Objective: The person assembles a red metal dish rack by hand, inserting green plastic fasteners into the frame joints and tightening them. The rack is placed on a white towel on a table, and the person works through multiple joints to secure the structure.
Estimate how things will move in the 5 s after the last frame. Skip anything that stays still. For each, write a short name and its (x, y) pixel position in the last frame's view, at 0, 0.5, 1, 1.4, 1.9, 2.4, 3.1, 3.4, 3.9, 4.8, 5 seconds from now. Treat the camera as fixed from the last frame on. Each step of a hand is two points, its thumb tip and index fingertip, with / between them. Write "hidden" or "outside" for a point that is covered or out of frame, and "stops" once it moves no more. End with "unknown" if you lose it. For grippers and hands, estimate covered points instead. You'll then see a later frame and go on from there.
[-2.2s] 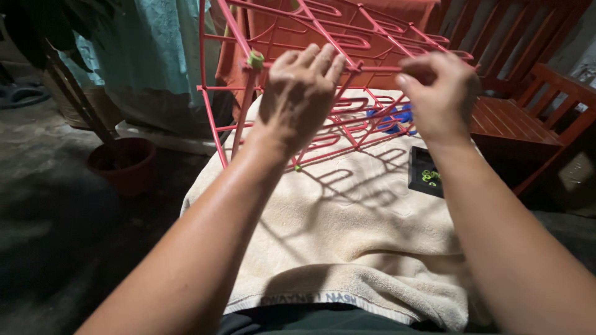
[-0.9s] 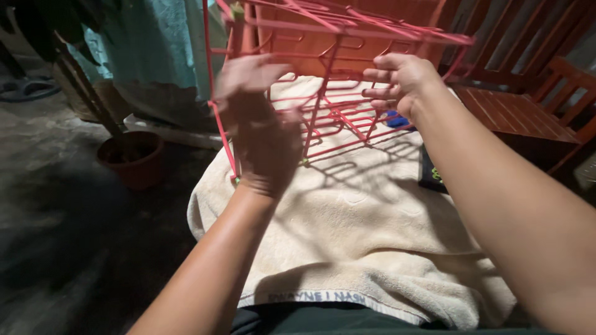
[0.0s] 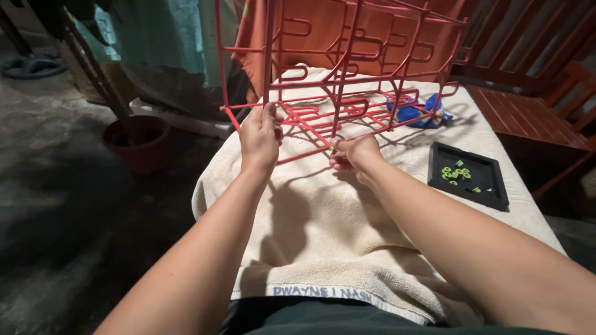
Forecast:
red wire dish rack: (340, 65) (344, 58) (326, 51) (304, 37) (311, 19) (309, 23) (309, 26) (311, 24) (309, 28) (308, 25) (310, 22)
green plastic fastener: (333, 149) (340, 127) (348, 98) (358, 59) hidden hidden hidden hidden hidden hidden hidden
left hand: (270, 106)/(280, 121) (283, 99)/(294, 122) (270, 15)/(285, 31) outside (334, 80)/(335, 31) (321, 80)/(324, 43) (323, 80)/(327, 53) (322, 78)/(326, 58) (322, 69)/(324, 60) (308, 65)/(314, 57) (316, 66)/(323, 50)
right hand: (332, 140)/(333, 148) (338, 136)/(336, 149) (351, 96)/(339, 98) (340, 61)/(333, 75) (339, 58)/(326, 61) (335, 48)/(349, 80) (337, 50)/(353, 71) (337, 50)/(352, 66) (335, 51)/(353, 61) (332, 47)/(342, 48) (331, 52)/(346, 48)

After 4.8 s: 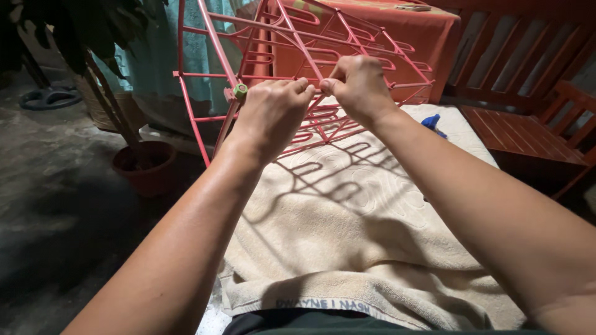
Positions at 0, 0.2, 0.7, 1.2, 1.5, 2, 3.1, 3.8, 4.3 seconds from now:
right hand: (322, 84)/(332, 84) (321, 89)/(335, 85) (320, 76)/(333, 99) (326, 87)/(337, 84) (317, 84)/(329, 90) (323, 81)/(330, 82) (320, 88)/(335, 85) (321, 81)/(333, 101) (320, 83)/(336, 102)

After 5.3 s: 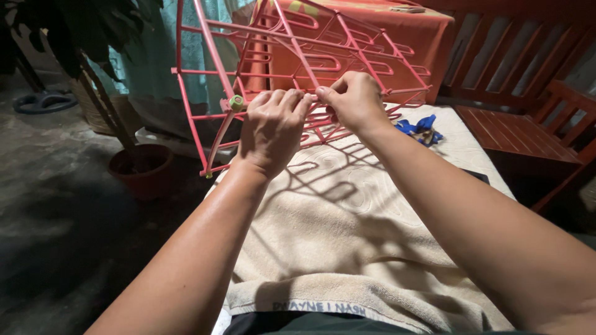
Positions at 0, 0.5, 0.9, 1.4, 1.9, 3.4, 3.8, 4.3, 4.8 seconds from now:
right hand: (319, 88)/(327, 100) (328, 96)/(326, 95) (320, 92)/(327, 98) (320, 98)/(328, 94) (319, 96)/(328, 97) (325, 100)/(327, 94) (317, 103)/(323, 93) (330, 102)/(322, 100) (320, 93)/(331, 93)

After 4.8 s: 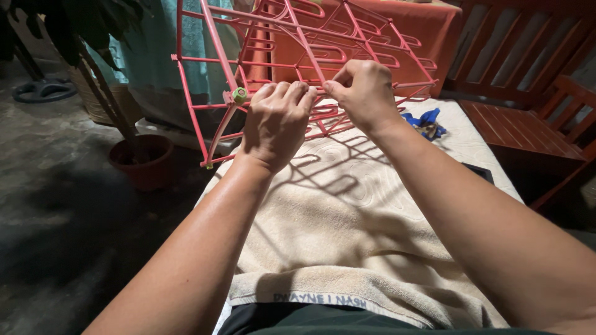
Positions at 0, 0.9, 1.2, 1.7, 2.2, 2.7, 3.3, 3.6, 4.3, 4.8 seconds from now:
red wire dish rack: (298, 60) (297, 59) (295, 59) (296, 61) (267, 73) (242, 94) (307, 105) (319, 105) (320, 103) (306, 72)
green plastic fastener: hidden hidden hidden hidden hidden hidden (333, 150) (319, 184) (321, 181) (329, 127)
left hand: (309, 100)/(311, 92) (307, 103)/(311, 92) (306, 100)/(310, 89) (303, 113)/(317, 95) (245, 116)/(203, 101) (227, 101)/(231, 111) (321, 83)/(330, 88) (327, 135)/(331, 136) (293, 191)/(294, 188) (292, 133)/(291, 142)
right hand: (325, 83)/(336, 83) (366, 102)/(363, 95) (436, 163)/(436, 156) (385, 83)/(389, 91) (289, 111)/(303, 91) (301, 192)/(322, 147) (364, 115)/(360, 118) (347, 159)/(333, 166) (348, 164)/(342, 169) (359, 118)/(353, 120)

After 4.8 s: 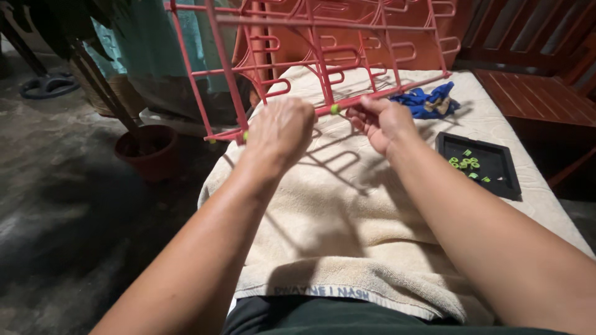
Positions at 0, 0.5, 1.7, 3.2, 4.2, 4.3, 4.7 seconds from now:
red wire dish rack: (307, 51) (305, 57) (304, 51) (310, 40) (311, 33) stops
green plastic fastener: (335, 109) (329, 98) hidden hidden hidden (330, 112) (330, 111)
left hand: (296, 118)/(296, 127) (301, 106)/(296, 111) (310, 118)/(304, 117) (309, 118)/(302, 117) (307, 117)/(303, 121) (307, 117)/(304, 121) (302, 120)/(306, 123)
right hand: (367, 98)/(360, 100) (327, 76)/(341, 110) (332, 110)/(348, 113) (326, 95)/(339, 128) (326, 114)/(341, 109) (329, 113)/(337, 105) (323, 109)/(333, 115)

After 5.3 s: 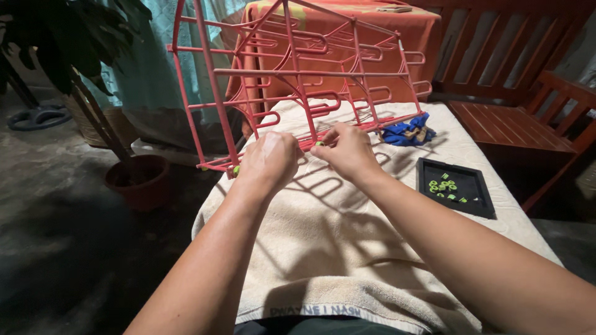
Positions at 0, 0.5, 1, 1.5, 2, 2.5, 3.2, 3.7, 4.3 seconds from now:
red wire dish rack: (298, 79) (298, 79) (297, 80) (297, 84) (297, 85) (300, 78) (269, 116) (268, 128) (278, 131)
left hand: (294, 155)/(295, 155) (290, 153)/(294, 155) (288, 154)/(293, 156) (290, 158)/(297, 159) (294, 158)/(295, 159) (236, 123)/(210, 118) (227, 27)/(250, 83) (248, 119)/(235, 135) (305, 177)/(314, 173)
right hand: (314, 149)/(327, 142) (324, 143)/(318, 148) (320, 149)/(320, 145) (420, 171)/(420, 169) (392, 157)/(400, 159) (351, 120)/(339, 120) (343, 49)/(335, 50) (303, 178)/(298, 186) (338, 191)/(334, 200)

